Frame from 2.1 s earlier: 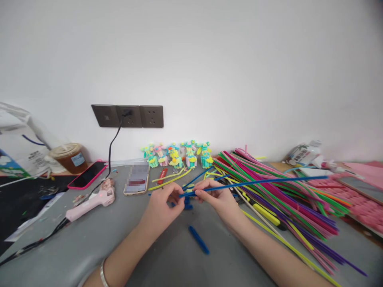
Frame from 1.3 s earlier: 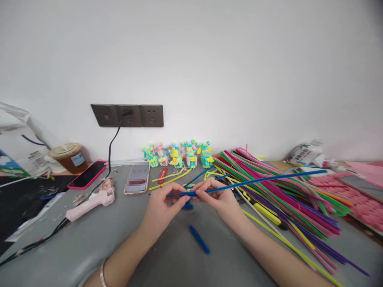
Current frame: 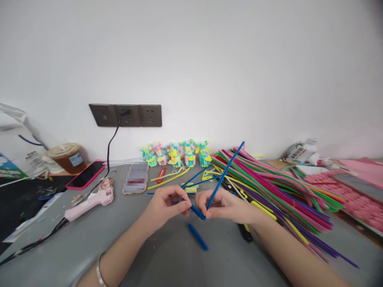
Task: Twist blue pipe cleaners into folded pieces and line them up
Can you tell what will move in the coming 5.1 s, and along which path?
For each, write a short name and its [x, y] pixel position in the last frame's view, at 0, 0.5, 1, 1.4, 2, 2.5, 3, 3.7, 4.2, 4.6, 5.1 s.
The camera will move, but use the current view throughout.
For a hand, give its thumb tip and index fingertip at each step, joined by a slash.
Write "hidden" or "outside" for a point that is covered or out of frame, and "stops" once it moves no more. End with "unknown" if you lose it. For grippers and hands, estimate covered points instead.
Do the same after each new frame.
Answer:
blue pipe cleaner: [219, 184] [222, 176] [240, 190] [245, 192] [215, 173] [213, 187] [219, 178] [226, 182] [219, 224] [235, 220] [212, 189]
left hand: [194, 203]/[188, 205] [193, 200]/[189, 191] [192, 196]/[189, 203] [191, 194]/[186, 201] [198, 217]/[192, 222] [198, 234]/[190, 239] [191, 213]/[187, 215] [185, 195]/[184, 196] [194, 198]/[192, 201] [191, 195]/[190, 200] [201, 212]/[196, 221]
right hand: [204, 215]/[205, 218] [199, 189]/[201, 190] [191, 198]/[191, 200] [192, 199]/[190, 198] [197, 201]/[198, 199] [197, 209]/[203, 204] [197, 197]/[204, 194] [197, 190]/[205, 189] [198, 203]/[198, 212] [197, 203]/[192, 204] [201, 210]/[200, 209]

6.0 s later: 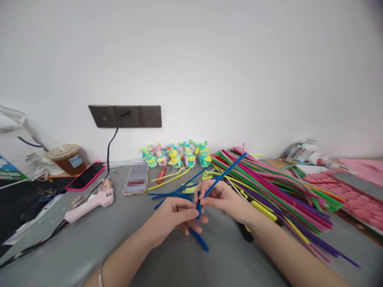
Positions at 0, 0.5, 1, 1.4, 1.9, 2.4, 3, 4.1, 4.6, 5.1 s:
blue pipe cleaner: [211, 188] [210, 200] [217, 202] [223, 198] [209, 230] [208, 223] [206, 199] [199, 199] [200, 196] [202, 194]
left hand: [202, 213]/[204, 218] [205, 228]/[206, 233] [210, 232]/[202, 236] [203, 219]/[198, 224] [192, 197]/[194, 200] [194, 199]/[191, 200] [195, 199]/[193, 207] [203, 222]/[201, 224] [200, 204]/[201, 214] [192, 194]/[195, 201]
right hand: [199, 204]/[201, 201] [202, 215]/[206, 209] [206, 215]/[214, 209] [205, 208]/[217, 206] [199, 212]/[193, 217] [199, 205]/[191, 205] [198, 203]/[197, 205] [195, 210]/[197, 207] [197, 199]/[198, 199] [197, 199]/[199, 199]

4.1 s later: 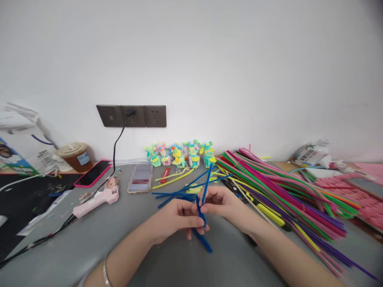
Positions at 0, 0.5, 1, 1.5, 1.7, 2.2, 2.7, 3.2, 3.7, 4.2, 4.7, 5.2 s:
blue pipe cleaner: [203, 199] [204, 196] [207, 195] [204, 200] [203, 200] [204, 195] [203, 199] [204, 194] [206, 191] [199, 204] [199, 206] [201, 208]
left hand: [207, 222]/[206, 224] [204, 205]/[205, 215] [196, 194]/[199, 201] [206, 216]/[207, 228] [207, 217]/[208, 229] [206, 209]/[205, 223] [205, 212]/[201, 234] [200, 206]/[196, 229] [198, 199]/[197, 218] [193, 194]/[194, 198] [198, 200]/[194, 198] [200, 202]/[198, 200]
right hand: [199, 210]/[202, 207] [202, 200]/[203, 199] [202, 199]/[203, 199] [202, 201]/[202, 201] [203, 198]/[203, 197] [200, 197]/[204, 192] [198, 200]/[200, 198] [203, 191]/[204, 189] [208, 185]/[210, 183] [209, 214]/[199, 213] [204, 210]/[200, 213] [204, 210]/[203, 212]

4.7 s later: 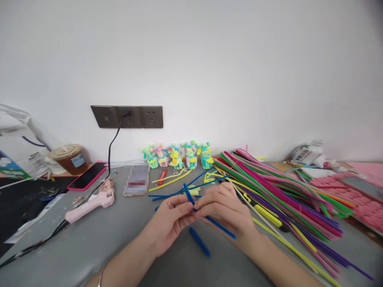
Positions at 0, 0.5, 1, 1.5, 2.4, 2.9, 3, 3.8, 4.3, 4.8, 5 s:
blue pipe cleaner: [196, 209] [198, 211] [199, 214] [203, 223] [196, 209] [194, 207] [193, 206] [194, 207] [187, 198] [188, 199] [190, 199]
left hand: [195, 203]/[191, 201] [197, 205]/[195, 203] [203, 213]/[198, 212] [211, 240]/[202, 234] [203, 213]/[196, 218] [200, 206]/[202, 219] [200, 206]/[201, 219] [200, 207]/[202, 214] [190, 199]/[194, 207] [191, 201]/[196, 210] [192, 201]/[198, 211]
right hand: [201, 213]/[197, 217] [201, 213]/[200, 216] [201, 223]/[204, 221] [200, 216]/[202, 214] [196, 201]/[205, 200] [194, 202]/[202, 203] [195, 199]/[199, 201] [197, 197]/[199, 198] [198, 196]/[194, 196] [195, 199]/[189, 195] [195, 198]/[192, 193]

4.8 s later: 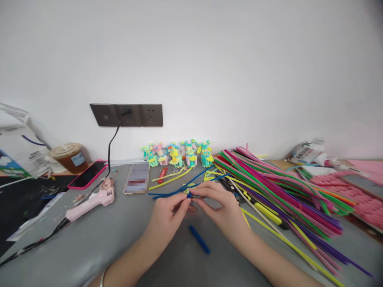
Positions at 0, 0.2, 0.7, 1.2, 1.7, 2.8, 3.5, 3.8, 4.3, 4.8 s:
blue pipe cleaner: [188, 197] [190, 198] [193, 202] [191, 197] [192, 200] [192, 202] [191, 195] [190, 195] [191, 212] [188, 217]
blue pipe cleaner: [168, 195] [168, 195] [168, 195] [168, 195] [168, 195] [168, 195] [168, 195] [168, 195] [168, 195] [178, 196]
left hand: [191, 200]/[196, 208] [192, 199]/[198, 209] [196, 205]/[203, 215] [192, 201]/[199, 209] [194, 204]/[204, 214] [195, 204]/[200, 207] [191, 202]/[191, 194] [186, 197]/[187, 193] [185, 212]/[189, 212] [173, 198]/[175, 193]
right hand: [194, 197]/[189, 193] [195, 196]/[191, 191] [196, 196]/[196, 197] [200, 193]/[197, 194] [196, 199]/[194, 195] [194, 199]/[191, 202] [198, 189]/[197, 192] [196, 194]/[198, 196] [201, 210]/[199, 211] [196, 206]/[198, 203]

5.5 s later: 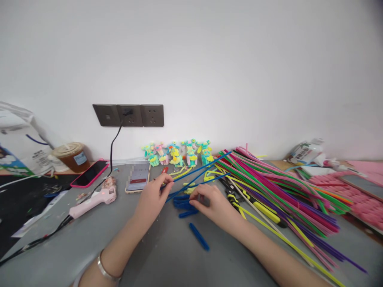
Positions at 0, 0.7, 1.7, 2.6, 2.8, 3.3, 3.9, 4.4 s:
blue pipe cleaner: [199, 168] [226, 174] [239, 183] [238, 188] [237, 189] [224, 184] [214, 184] [249, 196]
left hand: [172, 184]/[174, 186] [186, 197]/[187, 195] [188, 195]/[186, 192] [188, 190]/[184, 193] [188, 191]/[184, 194] [191, 193]/[186, 197] [191, 197]/[188, 200] [192, 193]/[189, 205]
right hand: [191, 201]/[190, 201] [203, 181]/[201, 184] [197, 188]/[203, 193] [200, 198]/[202, 196] [202, 200]/[204, 198] [205, 204]/[204, 205] [205, 203]/[206, 206] [193, 201]/[197, 202]

